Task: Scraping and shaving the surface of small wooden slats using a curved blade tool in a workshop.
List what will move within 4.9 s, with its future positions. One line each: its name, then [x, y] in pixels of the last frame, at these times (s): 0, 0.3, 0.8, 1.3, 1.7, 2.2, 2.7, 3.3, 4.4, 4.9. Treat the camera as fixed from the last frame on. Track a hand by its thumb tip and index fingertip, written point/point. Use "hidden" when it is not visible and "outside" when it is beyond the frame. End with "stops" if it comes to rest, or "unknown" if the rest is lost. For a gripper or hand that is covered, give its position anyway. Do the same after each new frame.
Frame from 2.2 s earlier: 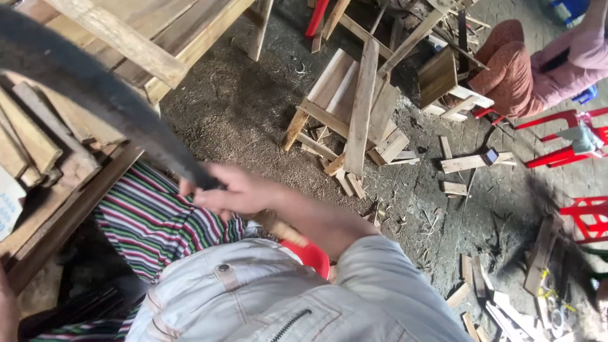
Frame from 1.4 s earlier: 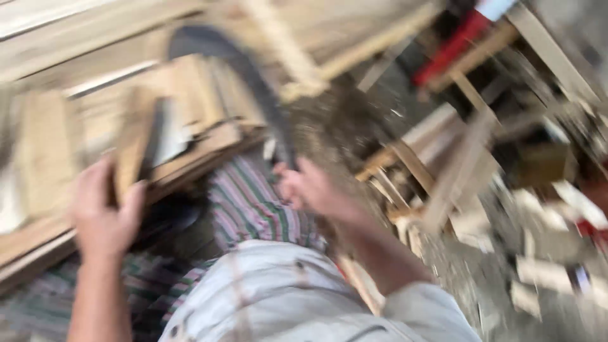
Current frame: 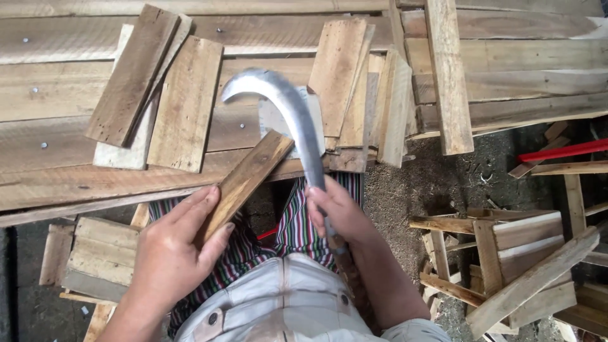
curved billhook blade: [310, 155] [305, 159] [324, 156] [305, 165] [308, 163] [388, 130] [338, 158] [302, 151] [311, 165] [300, 187]
narrow dark-streaked wooden slat: [245, 182] [252, 176] [260, 175] [252, 177] [255, 175] [246, 180] [236, 186] [242, 183] [246, 202] [241, 222]
left hand: [229, 228]/[217, 192] [237, 222]/[225, 183] [242, 221]/[230, 182] [241, 219]/[228, 182] [242, 217]/[228, 182] [130, 271]/[117, 216] [215, 232]/[204, 191] [227, 220]/[214, 186] [233, 245]/[213, 210] [227, 263]/[207, 234]
right hand: [310, 190]/[305, 198] [308, 194]/[304, 206] [324, 192]/[320, 203] [309, 200]/[305, 210] [313, 201]/[307, 211] [377, 190]/[363, 190] [334, 214]/[318, 198] [300, 186]/[300, 191] [308, 206]/[309, 215] [310, 232]/[303, 237]

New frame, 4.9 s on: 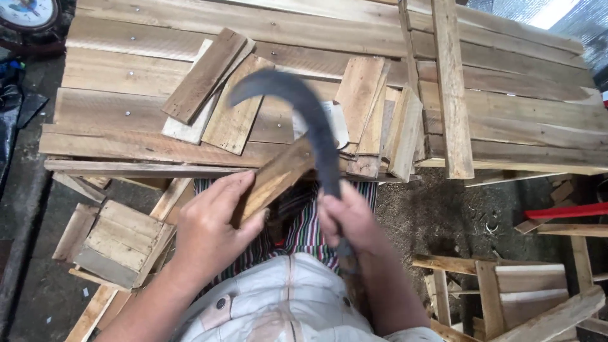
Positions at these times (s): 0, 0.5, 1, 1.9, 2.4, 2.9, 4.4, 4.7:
curved billhook blade: [326, 161] [297, 161] [278, 153] [279, 163] [302, 142] [576, 167] [297, 138] [313, 135]
narrow dark-streaked wooden slat: [278, 176] [289, 152] [270, 162] [255, 166] [251, 160] [246, 154] [244, 159] [240, 174]
left hand: [260, 209]/[253, 179] [269, 187]/[262, 159] [273, 203]/[269, 186] [256, 193]/[258, 183] unknown
right hand: [328, 199]/[321, 203] [318, 189]/[318, 153] [300, 184]/[291, 153] [306, 202]/[294, 176] [333, 190]/[327, 158] [555, 191]/[524, 159] [291, 174]/[328, 129] [310, 163]/[349, 129]

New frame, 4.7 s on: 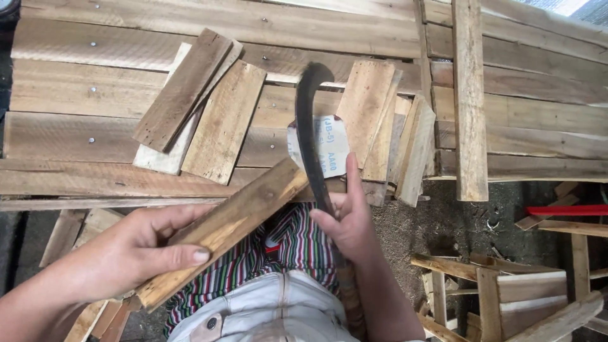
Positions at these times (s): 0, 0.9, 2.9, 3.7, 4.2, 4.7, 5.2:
curved billhook blade: [313, 171] [280, 191] outside [480, 214] [455, 210] [443, 212] [298, 195]
narrow dark-streaked wooden slat: [228, 228] [232, 223] [169, 153] [181, 109] stops
wide wooden slat: [365, 106] [365, 106] [365, 106] [365, 106] [360, 93] [346, 109] [259, 193]
sandpaper piece with blue print: [323, 146] [323, 146] [323, 146] [320, 135] [297, 104] stops
left hand: [204, 259]/[232, 215] [218, 259]/[232, 207] [148, 195]/[146, 156] [325, 167]/[341, 140] [377, 151]/[364, 97] [315, 113]/[317, 124] [214, 214]/[236, 181]
right hand: [309, 209]/[355, 159] [288, 234]/[294, 190] outside [460, 251]/[456, 193] [441, 245]/[435, 194] [433, 250]/[422, 194] [314, 228]/[295, 200]

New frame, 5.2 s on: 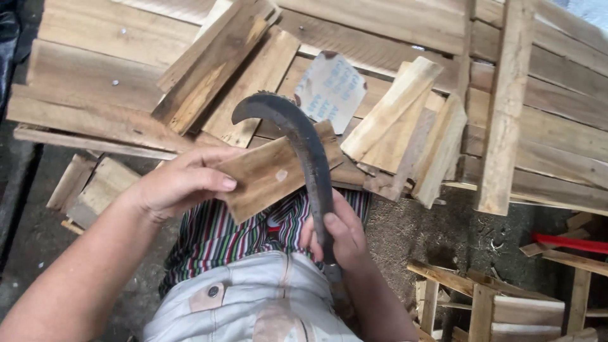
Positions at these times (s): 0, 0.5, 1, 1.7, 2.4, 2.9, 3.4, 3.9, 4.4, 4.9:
curved billhook blade: [317, 181] [295, 178] [307, 172] [283, 176] [283, 172] [256, 183] [221, 207] [271, 176] [276, 178] [283, 168]
wide wooden slat: [278, 171] [278, 161] [276, 166] [285, 165] [291, 166] [294, 161] [278, 144] stops
tiny white sticker scrap: [281, 175] [264, 165] [262, 165] hidden hidden hidden hidden [226, 193] [194, 191] [72, 162]
left hand: [232, 184]/[257, 155] [264, 201]/[267, 173] [259, 201]/[256, 196] [269, 217]/[266, 210] [268, 212]/[266, 200] [271, 210]/[270, 198] [252, 191]/[247, 164] [245, 206]/[247, 175] [231, 193]/[235, 193] [113, 161]/[117, 163]
right hand: [329, 216]/[313, 185] [306, 200]/[311, 155] [315, 197]/[324, 156] [300, 222]/[306, 175] [297, 218]/[300, 178] [277, 236]/[275, 194] [256, 257]/[246, 212] [292, 218]/[257, 198] [294, 213]/[262, 189] [300, 205]/[268, 174]

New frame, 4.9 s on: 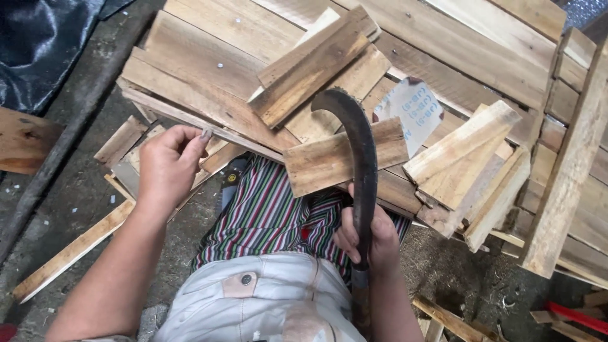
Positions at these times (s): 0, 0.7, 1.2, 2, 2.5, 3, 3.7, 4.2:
curved billhook blade: [365, 181] [361, 179] [362, 178] [360, 179] [362, 181] [361, 179] [363, 180] [379, 180]
tiny white sticker scrap: [206, 134] [200, 130] [191, 126] [191, 126] [191, 126] [191, 126] hidden hidden
left hand: [203, 135]/[205, 138] [207, 129]/[204, 137] [186, 131]/[182, 131] [195, 145]/[202, 120] [182, 139]/[179, 112] [238, 169]/[233, 134] [224, 165]/[220, 128] [248, 185]/[251, 183]
right hand: [374, 220]/[347, 182] [369, 217]/[343, 178] [369, 216]/[345, 178] [367, 218]/[345, 179] [369, 218]/[346, 180] [368, 216]/[344, 179] [370, 216]/[347, 179] [385, 216]/[363, 179]

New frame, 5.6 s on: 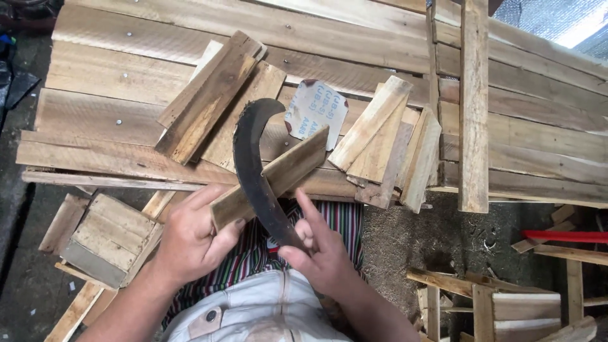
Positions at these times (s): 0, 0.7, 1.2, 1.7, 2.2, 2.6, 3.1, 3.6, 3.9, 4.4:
curved billhook blade: [261, 198] [272, 190] [281, 189] [271, 195] [273, 186] [260, 190] [250, 204] [260, 191] [253, 197] [249, 208]
wide wooden slat: [275, 176] [288, 211] [259, 216] [247, 190] [235, 227] [235, 215] [231, 229] [223, 221] [228, 217] [224, 227]
left hand: [240, 215]/[245, 209] [244, 239]/[250, 244] [297, 236]/[304, 222] [261, 189]/[251, 138] [260, 230]/[264, 162] [242, 221]/[244, 160] [244, 231]/[250, 170] [237, 221]/[243, 156] [240, 217]/[251, 156] [235, 227]/[249, 171]
right hand: [284, 249]/[301, 192] [295, 240]/[308, 181] [302, 237]/[297, 193] [285, 253]/[308, 183] [283, 238]/[293, 179] [274, 246]/[278, 189] [270, 255]/[273, 204] [278, 245]/[282, 187] [275, 255]/[283, 184] [274, 264]/[274, 206]

